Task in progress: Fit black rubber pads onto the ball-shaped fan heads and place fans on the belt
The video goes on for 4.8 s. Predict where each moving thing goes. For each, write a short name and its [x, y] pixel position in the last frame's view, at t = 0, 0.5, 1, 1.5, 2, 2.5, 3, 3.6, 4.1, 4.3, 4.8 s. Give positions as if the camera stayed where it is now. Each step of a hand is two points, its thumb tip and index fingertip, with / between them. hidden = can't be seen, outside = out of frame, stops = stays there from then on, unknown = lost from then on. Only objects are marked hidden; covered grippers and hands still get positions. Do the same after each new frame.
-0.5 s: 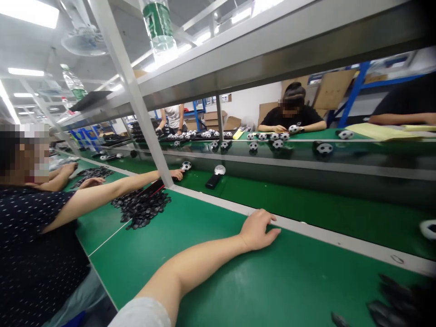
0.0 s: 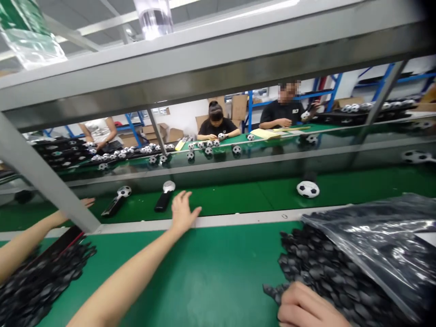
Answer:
soccer-ball fan with black handle: [166, 194] [182, 190] [234, 267] [241, 267] [241, 269] [223, 266] [229, 270] [237, 275] stops
black rubber pad: hidden hidden [269, 289] [251, 285] [237, 283] [225, 281] [230, 288] [237, 295] [236, 296] [234, 294] [232, 293]
left hand: [197, 208]/[189, 194] [184, 200]/[179, 192] [226, 299]/[230, 257] [252, 301]/[248, 250] [253, 297]/[252, 256] [214, 276]/[236, 250] [219, 281]/[242, 258] [257, 313]/[244, 259] [248, 311]/[251, 266] [245, 308]/[250, 267] [249, 315]/[249, 265]

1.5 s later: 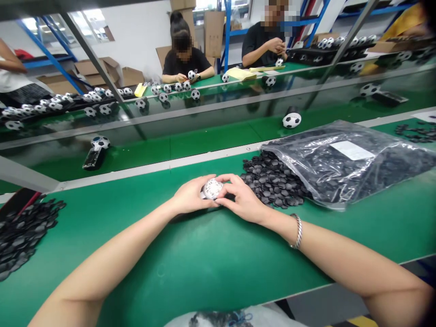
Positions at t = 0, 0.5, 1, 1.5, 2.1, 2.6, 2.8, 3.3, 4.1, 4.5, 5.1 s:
soccer-ball fan with black handle: [211, 190] [211, 191] [198, 194] [202, 195] [208, 196] [210, 196] [209, 196] [209, 196] [209, 196] [210, 196] [208, 200]
black rubber pad: [217, 196] [207, 198] [199, 200] [202, 202] [207, 205] [206, 205] [205, 204] [203, 205] [204, 204] [205, 205] hidden
black rubber pad: hidden hidden hidden hidden hidden [226, 195] [226, 193] [226, 196] [217, 205] [217, 205] hidden
left hand: [218, 205]/[217, 176] [218, 203]/[219, 179] [190, 198]/[207, 179] [193, 200]/[211, 182] [221, 210]/[213, 183] [214, 211]/[218, 186] [213, 210]/[217, 187] [215, 213]/[217, 185] [225, 213]/[220, 188] [224, 209]/[219, 188] [216, 217]/[225, 194]
right hand: [218, 200]/[220, 201] [219, 199]/[224, 193] [228, 197]/[230, 192] [231, 202]/[229, 196] [232, 190]/[227, 189] [229, 195]/[223, 195] [229, 195]/[224, 191] [228, 197]/[227, 196] [221, 203]/[218, 209] [219, 202]/[217, 192] [241, 179]/[240, 179]

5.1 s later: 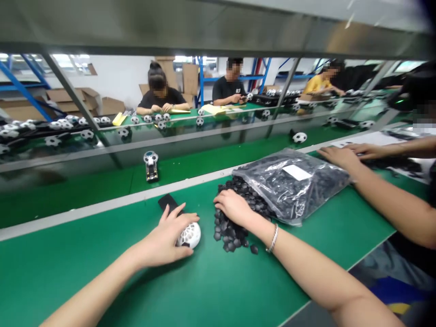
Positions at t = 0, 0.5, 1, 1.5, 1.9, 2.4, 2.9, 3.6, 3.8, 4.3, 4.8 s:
soccer-ball fan with black handle: [185, 231] [184, 226] [183, 229] [185, 226] [186, 227] [185, 226] [185, 224] [179, 222] [181, 222] [176, 218] [187, 228]
black rubber pad: hidden hidden hidden [200, 226] [193, 240] [190, 239] [190, 238] [174, 240] [173, 240] hidden hidden
black rubber pad: hidden hidden hidden hidden hidden hidden hidden hidden hidden [199, 220] [190, 239]
left hand: [192, 251]/[201, 223] [182, 242]/[195, 224] [188, 245]/[197, 227] [192, 250]/[197, 222] [193, 249]/[198, 223] [196, 248]/[199, 224] [193, 244]/[197, 223] [180, 244]/[184, 218] [181, 244]/[183, 219] [170, 240]/[173, 215] [183, 251]/[189, 225]
right hand: [217, 204]/[216, 204] [211, 210]/[204, 213] [207, 226]/[200, 224] [202, 227]/[199, 225] [195, 238]/[195, 242] [191, 240]/[195, 239] [189, 238]/[196, 236] [199, 220]/[195, 214] [198, 222]/[196, 221] [199, 222]/[199, 219] [194, 239]/[192, 240]

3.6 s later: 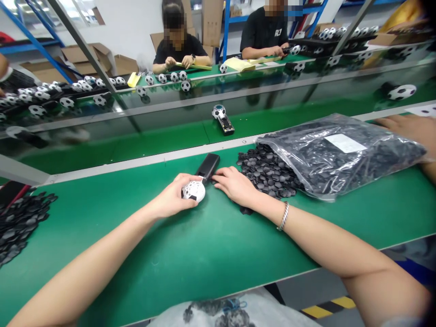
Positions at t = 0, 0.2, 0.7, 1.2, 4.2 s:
soccer-ball fan with black handle: [198, 183] [200, 184] [195, 180] [206, 189] [228, 118]
black rubber pad: hidden hidden [217, 185] [209, 199] hidden
left hand: [199, 202]/[203, 180] [199, 202]/[202, 181] [189, 198]/[192, 177] [201, 208]/[208, 187] [172, 142]/[164, 128]
right hand: [217, 185]/[213, 179] [216, 186]/[214, 185] [217, 187]/[217, 184] [212, 199]/[210, 200] unknown

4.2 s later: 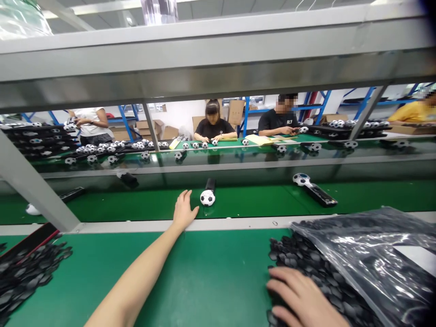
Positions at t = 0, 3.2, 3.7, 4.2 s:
soccer-ball fan with black handle: [127, 178] [127, 178] [127, 178] [160, 174]
left hand: [196, 206]/[191, 191] [194, 204]/[192, 192] [143, 244]/[139, 225] [121, 256]/[119, 237]

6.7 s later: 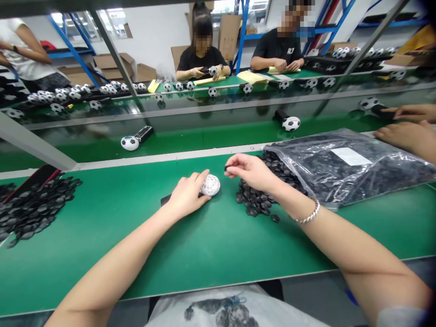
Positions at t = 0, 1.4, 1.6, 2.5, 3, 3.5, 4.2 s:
soccer-ball fan with black handle: [206, 187] [213, 186] stops
black rubber pad: [226, 169] [216, 194] [217, 193] [209, 195] stops
black rubber pad: hidden hidden hidden hidden [228, 185] [221, 194] [218, 196]
left hand: [209, 197]/[208, 172] [218, 198]/[215, 175] [219, 197]/[216, 177] [216, 200]/[220, 177] [220, 202]/[221, 177] [224, 198]/[216, 178] [221, 204]/[220, 179]
right hand: [225, 175]/[224, 173] [219, 193]/[220, 185] [218, 193]/[219, 181] [240, 179]/[237, 179] [231, 185]/[227, 187] [223, 193]/[224, 194] [238, 186]/[238, 183]

